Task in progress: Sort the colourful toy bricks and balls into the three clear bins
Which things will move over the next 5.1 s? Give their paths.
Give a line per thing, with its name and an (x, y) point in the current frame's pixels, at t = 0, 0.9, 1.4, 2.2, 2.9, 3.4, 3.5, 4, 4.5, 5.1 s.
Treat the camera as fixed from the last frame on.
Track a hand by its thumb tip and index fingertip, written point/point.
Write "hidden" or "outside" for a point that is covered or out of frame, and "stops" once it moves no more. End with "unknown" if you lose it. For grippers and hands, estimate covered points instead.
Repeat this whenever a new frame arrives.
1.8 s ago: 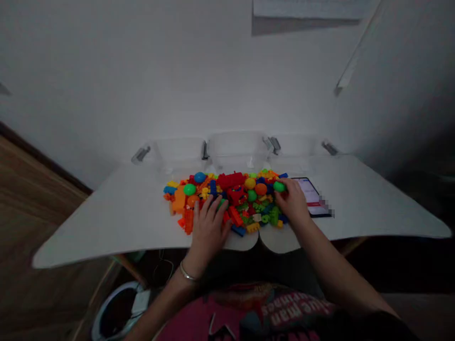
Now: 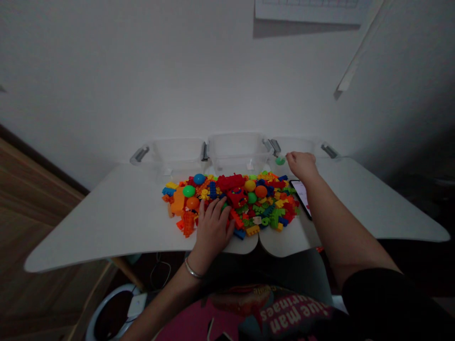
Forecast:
orange plastic ball: (261, 191) (261, 190) (262, 190) (289, 153) (280, 167) stops
yellow plastic ball: (250, 186) (250, 186) (250, 186) (250, 186) (250, 186) (249, 186) (249, 187) (251, 183) (289, 155) (289, 157)
right hand: (289, 155)/(288, 161) (259, 195)/(257, 181) (261, 195)/(258, 184) (288, 155)/(286, 148) (290, 153)/(285, 147) (250, 190)/(244, 182) (249, 190)/(244, 180) (250, 187)/(247, 177) (286, 159)/(291, 147) (293, 155)/(288, 153)

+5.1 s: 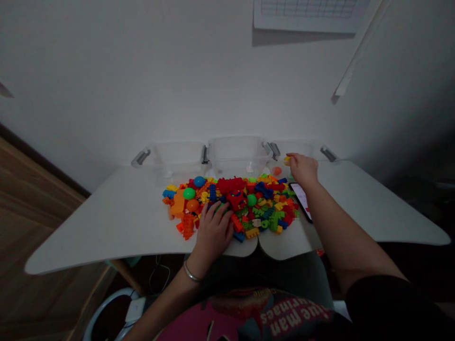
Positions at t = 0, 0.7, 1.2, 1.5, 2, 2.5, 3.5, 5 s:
yellow plastic ball: (288, 160) (312, 170) stops
green plastic ball: (252, 200) (252, 200) (252, 200) (252, 200) (254, 198) (296, 157) (291, 176) (291, 176)
right hand: (292, 159)/(287, 157) (284, 164)/(286, 154) (251, 204)/(248, 194) (250, 206)/(246, 195) (254, 202)/(249, 193) (292, 160)/(295, 152) (287, 160)/(283, 159) (267, 195)/(266, 187)

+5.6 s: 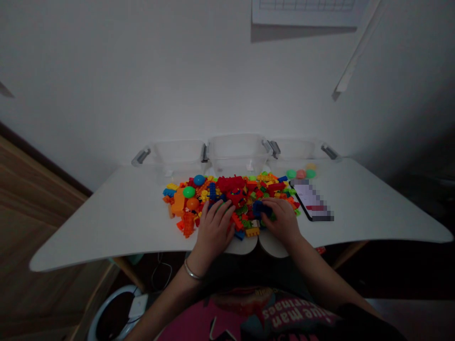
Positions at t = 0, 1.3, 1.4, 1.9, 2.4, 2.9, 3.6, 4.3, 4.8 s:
dark blue toy piece: (261, 208) (203, 155) (192, 148) hidden hidden hidden (182, 174) stops
blue plastic ball: (199, 180) (199, 180) (199, 180) (199, 180) (199, 180) (199, 180) (200, 179) (259, 208) (264, 206)
left hand: (232, 221)/(236, 208) (197, 159)/(192, 151) (186, 151)/(179, 142) (196, 155)/(196, 159) (197, 155)/(198, 159) (197, 175)/(201, 172) (200, 182)/(201, 172) (263, 215)/(259, 200) (251, 211)/(250, 196)
right hand: (263, 211)/(261, 204) (266, 212)/(269, 198) (265, 212)/(269, 199) (269, 209)/(265, 202) stops

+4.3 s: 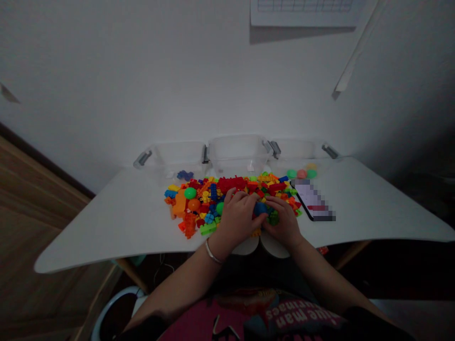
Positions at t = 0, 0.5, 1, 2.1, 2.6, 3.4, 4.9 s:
blue plastic ball: (260, 208) (265, 206) (266, 205) (292, 155) (279, 170) stops
round red toy piece: (237, 199) (237, 199) (237, 199) (237, 199) (237, 199) (236, 199) (296, 151)
left hand: (265, 215)/(261, 200) (253, 212)/(252, 196) (229, 211)/(222, 194) (229, 217)/(229, 204) stops
right hand: (263, 215)/(265, 203) (263, 213)/(265, 201) (265, 212)/(266, 199) (291, 156)/(291, 152) (289, 154)/(287, 149) (236, 207)/(236, 188) (294, 157)/(306, 137)

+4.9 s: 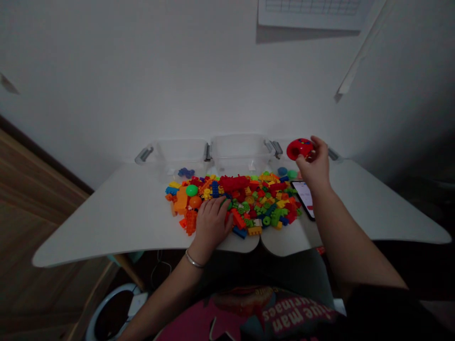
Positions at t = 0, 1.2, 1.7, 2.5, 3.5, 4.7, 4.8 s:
round red toy piece: (300, 150) (287, 167) stops
green plastic ball: (229, 203) (229, 203) (229, 203) (231, 203) (300, 149) (282, 173) (282, 173)
right hand: (298, 157)/(310, 137) (294, 144)/(289, 143) (243, 193)/(237, 186) (233, 207)/(227, 197) (296, 154)/(299, 145) (263, 207)/(258, 197) (264, 206)/(258, 199)

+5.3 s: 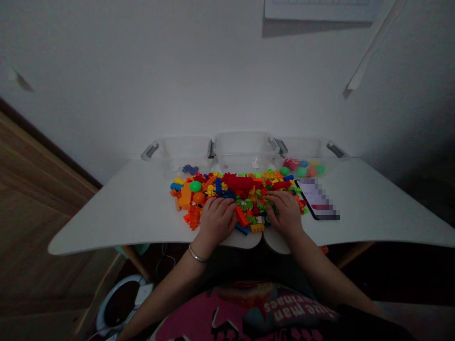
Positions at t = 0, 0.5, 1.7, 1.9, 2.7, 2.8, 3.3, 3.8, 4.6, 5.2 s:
green plastic ball: (196, 187) hidden (258, 200) (264, 202) (285, 180) (302, 161) (299, 158) (296, 161) (291, 167) (291, 167)
left hand: (234, 212)/(238, 206) (214, 195)/(213, 181) (261, 206)/(257, 185) (268, 207)/(263, 185) (230, 209)/(231, 197) (232, 211)/(233, 200) (231, 210)/(232, 203) (231, 210)/(232, 204) (231, 212)/(230, 201) (201, 201)/(195, 194)
right hand: (268, 206)/(263, 199) (266, 202)/(263, 200) (264, 207)/(265, 195) (264, 208)/(263, 196) (282, 186)/(286, 174) (298, 168)/(305, 155) (302, 154)/(297, 154) (281, 179)/(277, 172) (260, 209)/(258, 200) (262, 210)/(260, 199)

